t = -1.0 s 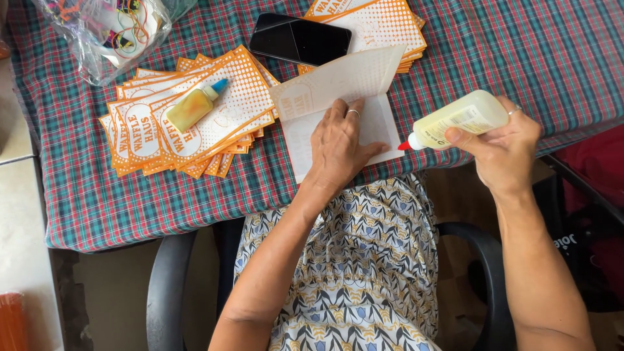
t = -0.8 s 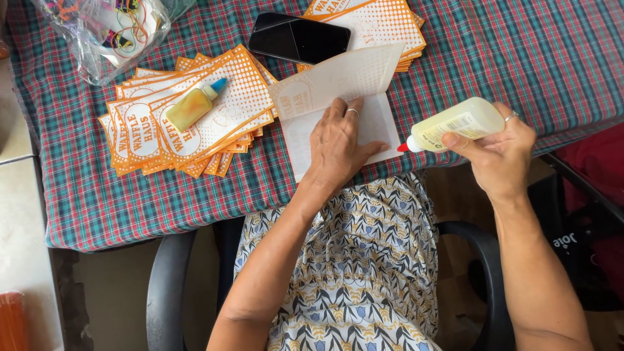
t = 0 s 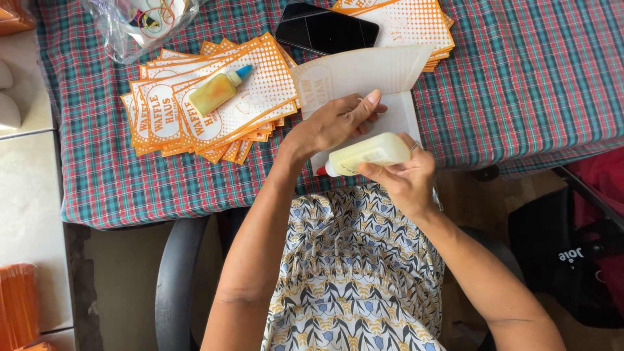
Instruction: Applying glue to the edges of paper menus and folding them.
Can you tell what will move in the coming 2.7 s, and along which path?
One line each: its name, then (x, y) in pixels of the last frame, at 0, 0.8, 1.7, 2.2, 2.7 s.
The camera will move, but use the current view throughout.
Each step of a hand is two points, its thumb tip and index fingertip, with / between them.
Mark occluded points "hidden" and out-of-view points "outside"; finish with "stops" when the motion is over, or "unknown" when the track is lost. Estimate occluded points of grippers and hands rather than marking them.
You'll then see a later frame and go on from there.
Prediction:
large glue bottle with red tip: (367, 155) (479, 112) stops
orange and white paper menu: (359, 112) (364, 126) (363, 128) stops
left hand: (380, 89)/(380, 121) (338, 170)/(338, 163) (335, 177)/(335, 167) (379, 125)/(384, 95) (340, 138)/(303, 109)
right hand: (358, 165)/(371, 150) (435, 132)/(431, 136) (415, 156)/(402, 103) (416, 155)/(403, 96) (421, 156)/(404, 92)

